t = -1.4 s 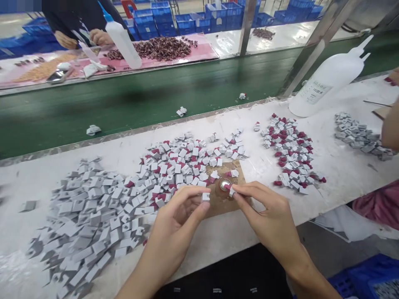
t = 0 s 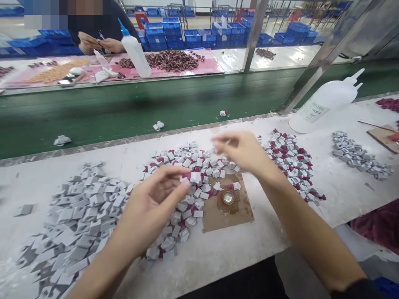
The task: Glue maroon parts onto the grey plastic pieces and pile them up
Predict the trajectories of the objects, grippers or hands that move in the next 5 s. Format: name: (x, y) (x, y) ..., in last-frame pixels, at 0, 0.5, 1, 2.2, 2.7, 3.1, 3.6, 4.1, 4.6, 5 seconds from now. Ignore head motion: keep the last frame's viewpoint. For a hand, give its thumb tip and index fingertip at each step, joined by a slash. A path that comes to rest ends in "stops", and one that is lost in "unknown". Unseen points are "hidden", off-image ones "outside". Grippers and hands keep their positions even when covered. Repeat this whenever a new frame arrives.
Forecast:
maroon and grey plastic part: (193, 178) (210, 117) (211, 117) (80, 136) stops
maroon and grey plastic part: (223, 114) (227, 120) (234, 135) hidden (263, 213) (258, 209) (235, 209) (240, 213) (238, 221) (199, 201)
grey plastic piece: hidden hidden hidden hidden hidden hidden (215, 220) (224, 208) (229, 214) (193, 199)
left hand: (194, 181)/(191, 175) (212, 116)/(207, 115) (214, 118)/(208, 113) (136, 239)/(131, 229) unknown
right hand: (214, 146)/(207, 141) (228, 124)/(226, 121) (234, 137)/(229, 131) unknown

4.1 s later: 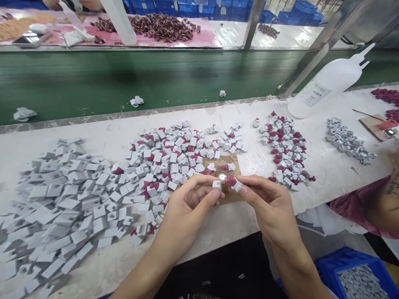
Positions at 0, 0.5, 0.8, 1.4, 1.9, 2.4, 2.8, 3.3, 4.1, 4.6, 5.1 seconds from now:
maroon and grey plastic part: (235, 184) (234, 189) (188, 162) (198, 88) (178, 84) stops
maroon and grey plastic part: (223, 94) (223, 94) (223, 94) (225, 109) (234, 147) (243, 190) (236, 182) (230, 178) (242, 184) (189, 152) (201, 90)
maroon and grey plastic part: hidden (238, 80) (238, 80) (238, 80) (238, 80) (238, 80) (238, 80) (238, 80) (238, 80) (238, 80) (223, 91)
grey plastic piece: (217, 185) (222, 190) (184, 175) hidden hidden hidden hidden hidden hidden hidden hidden
grey plastic piece: hidden hidden hidden hidden hidden hidden (176, 190) (199, 190) (225, 185) (181, 163) hidden
left hand: (221, 187)/(222, 184) (228, 191)/(230, 188) (190, 175)/(189, 168) (206, 91)/(201, 91) (182, 117)/(184, 116) (76, 167)/(72, 172) (182, 194)/(168, 195) (206, 193)/(209, 185) (234, 188)/(234, 183) (188, 160)/(185, 157) (203, 95)/(201, 93)
right hand: (238, 186)/(235, 179) (233, 193)/(229, 187) (202, 149)/(192, 144) (223, 115)/(218, 112) unknown

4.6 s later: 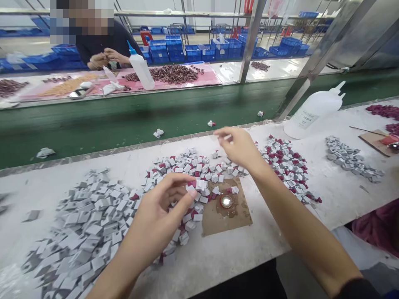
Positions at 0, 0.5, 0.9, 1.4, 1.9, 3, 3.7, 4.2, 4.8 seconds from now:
maroon and grey plastic part: (198, 185) (206, 124) (227, 120) (204, 125) stops
maroon and grey plastic part: (211, 124) (225, 126) (255, 212) (253, 209) (250, 205) (236, 208) (233, 214) (178, 174) (221, 116)
maroon and grey plastic part: (261, 114) (261, 114) (261, 114) (261, 114) (261, 114) (261, 114) (261, 114) (261, 114) (244, 158)
grey plastic piece: hidden hidden hidden hidden hidden (214, 214) (229, 212) (178, 176) hidden
left hand: (197, 188)/(194, 184) (208, 127)/(206, 125) (231, 118)/(226, 116) (166, 190)/(167, 183) (102, 205)/(103, 203) (219, 216)/(220, 208) (235, 211)/(237, 209) (186, 176)/(185, 172) (227, 116)/(221, 115)
right hand: (219, 140)/(209, 138) (224, 130)/(223, 124) (257, 216)/(259, 213) unknown

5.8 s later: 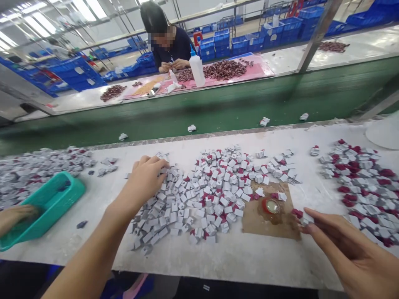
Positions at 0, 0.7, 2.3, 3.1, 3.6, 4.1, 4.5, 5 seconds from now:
maroon and grey plastic part: (302, 217) (290, 211) (249, 154) (258, 137) (264, 127) stops
maroon and grey plastic part: (304, 117) (304, 117) hidden hidden hidden (319, 232) (318, 217) (306, 211)
grey plastic piece: hidden (259, 228) (241, 158) hidden hidden hidden hidden hidden
grey plastic piece: hidden hidden hidden hidden hidden (183, 175) (256, 240) (266, 243)
left hand: (163, 172)/(168, 171) (266, 231)/(262, 228) (246, 159)/(247, 156) (280, 121)/(279, 114) (181, 180)/(177, 177) (185, 177)/(182, 175) (255, 241)/(263, 235) (262, 243)/(273, 242)
right hand: (308, 225)/(306, 212) (287, 215)/(277, 206) (246, 112)/(249, 109) unknown

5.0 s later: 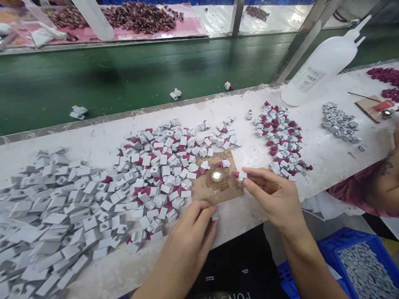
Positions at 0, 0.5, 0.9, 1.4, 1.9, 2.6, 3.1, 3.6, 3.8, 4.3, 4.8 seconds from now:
maroon and grey plastic part: (240, 175) (223, 178) (221, 179) (222, 185) (208, 187) (143, 104) (147, 96) (151, 87) stops
maroon and grey plastic part: (229, 86) (229, 86) (229, 86) (229, 86) (229, 86) (175, 93) (236, 150) (249, 177) (247, 177) (247, 178) (221, 180)
grey plastic piece: (215, 217) (204, 198) (204, 187) (213, 185) (204, 188) hidden hidden hidden hidden hidden hidden
grey plastic piece: hidden hidden hidden hidden hidden hidden hidden hidden hidden (206, 215) (200, 193)
left hand: (211, 219)/(220, 214) (207, 202)/(211, 194) (208, 189)/(210, 183) (219, 187)/(222, 180) (206, 191)/(215, 182) (163, 115)/(161, 111) (206, 93)/(198, 90) (60, 181)/(82, 168) (74, 179)/(84, 175) (215, 219)/(213, 213) (204, 196)/(205, 191)
right hand: (241, 179)/(240, 171) (229, 182)/(224, 172) (229, 181)/(223, 172) (228, 188)/(222, 177) (216, 190)/(206, 181) (160, 88)/(167, 83) (234, 155)/(235, 152) (249, 183)/(249, 175) (247, 183)/(248, 176) (251, 181)/(248, 176) (229, 182)/(218, 178)

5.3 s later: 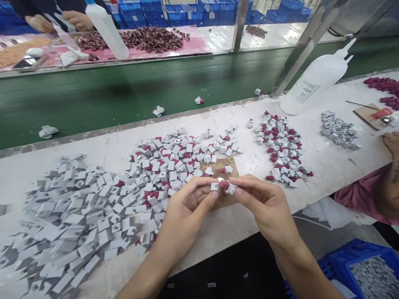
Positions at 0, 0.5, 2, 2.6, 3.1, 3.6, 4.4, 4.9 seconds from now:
maroon and grey plastic part: (228, 187) (219, 193) (181, 94) stops
maroon and grey plastic part: (199, 100) (199, 100) (253, 187) (251, 186) (250, 185) (225, 185) (237, 189) (228, 200)
grey plastic piece: hidden hidden hidden hidden (143, 198) (172, 198) (216, 198) (219, 197)
left hand: (220, 189)/(221, 183) (218, 197)/(224, 190) (196, 130)/(197, 124) (102, 202)/(103, 198) (133, 193)/(147, 191) (218, 225)/(222, 230) (223, 203)/(215, 199) (230, 203)/(228, 195)
right hand: (232, 188)/(227, 180) (227, 199)/(219, 192) (257, 195)/(256, 187) unknown

